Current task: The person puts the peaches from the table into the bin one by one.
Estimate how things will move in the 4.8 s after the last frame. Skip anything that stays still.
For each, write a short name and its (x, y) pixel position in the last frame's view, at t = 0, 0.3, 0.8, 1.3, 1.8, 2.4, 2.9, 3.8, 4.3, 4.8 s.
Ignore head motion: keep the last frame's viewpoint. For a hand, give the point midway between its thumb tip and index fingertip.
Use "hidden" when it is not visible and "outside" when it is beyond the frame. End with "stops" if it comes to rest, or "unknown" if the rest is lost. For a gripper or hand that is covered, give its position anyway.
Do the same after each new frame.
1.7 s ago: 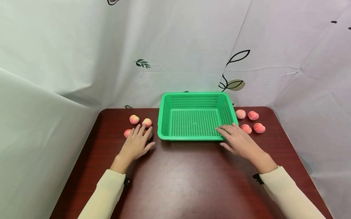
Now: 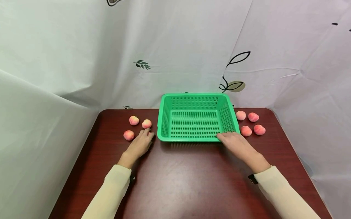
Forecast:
pink-red peach: hidden hidden hidden (148, 124) (152, 117) hidden hidden hidden hidden hidden
left hand: (148, 139) (147, 139) (146, 138) (144, 129) (149, 121) (156, 111) (166, 105) (176, 100) (180, 102) (178, 109)

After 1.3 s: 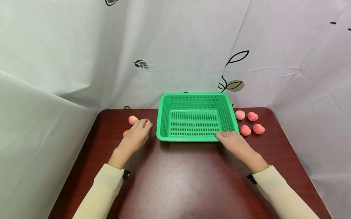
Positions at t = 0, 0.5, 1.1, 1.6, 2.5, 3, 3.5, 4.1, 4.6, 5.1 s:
pink-red peach: (148, 123) (151, 117) hidden hidden hidden hidden hidden hidden hidden hidden
left hand: (143, 129) (148, 121) (155, 111) (165, 105) (175, 100) (179, 101) (178, 108) (178, 111) (178, 112) (179, 114)

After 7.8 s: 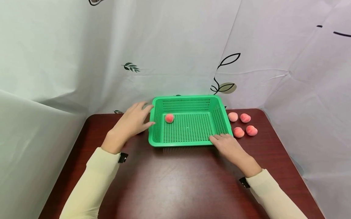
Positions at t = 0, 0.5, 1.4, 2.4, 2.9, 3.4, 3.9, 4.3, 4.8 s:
left hand: (150, 115) (138, 125) (125, 141) (120, 144) (120, 144) (119, 144) (119, 139) (122, 132) (126, 123)

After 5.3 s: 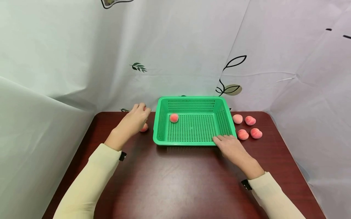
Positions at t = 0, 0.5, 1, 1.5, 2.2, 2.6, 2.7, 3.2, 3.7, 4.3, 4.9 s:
left hand: (140, 117) (158, 107) (167, 104) (180, 105) (184, 107) (186, 109) (187, 109) (187, 114) (186, 118) (186, 120) (189, 115)

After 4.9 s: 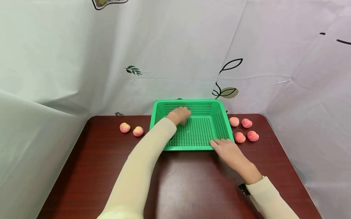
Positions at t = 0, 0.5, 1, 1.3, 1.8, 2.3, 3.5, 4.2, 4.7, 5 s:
left hand: (186, 118) (186, 112) (182, 106) (179, 100) (166, 99) (152, 109) (144, 128) (143, 132) stops

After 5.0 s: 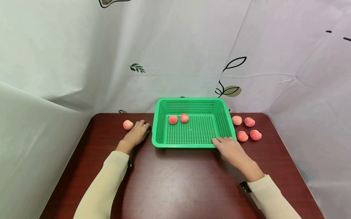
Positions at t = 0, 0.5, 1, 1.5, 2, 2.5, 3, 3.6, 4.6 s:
yellow-pink peach: hidden hidden (144, 121) (150, 116) hidden hidden hidden hidden hidden
left hand: (145, 130) (144, 125) (145, 121) (153, 118) (165, 116) (175, 115) (182, 113) (187, 111) (194, 110)

